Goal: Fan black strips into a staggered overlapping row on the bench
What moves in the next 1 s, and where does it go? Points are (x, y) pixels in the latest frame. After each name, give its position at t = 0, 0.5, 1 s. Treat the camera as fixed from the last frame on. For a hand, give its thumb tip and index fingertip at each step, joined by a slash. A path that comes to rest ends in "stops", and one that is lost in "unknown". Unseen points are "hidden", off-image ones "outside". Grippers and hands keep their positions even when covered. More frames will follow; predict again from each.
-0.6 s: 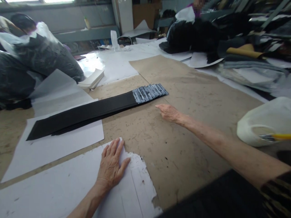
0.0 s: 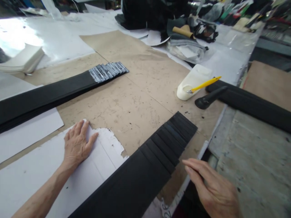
left hand: (96, 133)/(88, 122) (97, 140)/(93, 132) (147, 204)/(131, 166)
right hand: (192, 169)/(182, 163) (197, 208)/(181, 200) (195, 211)/(179, 195)

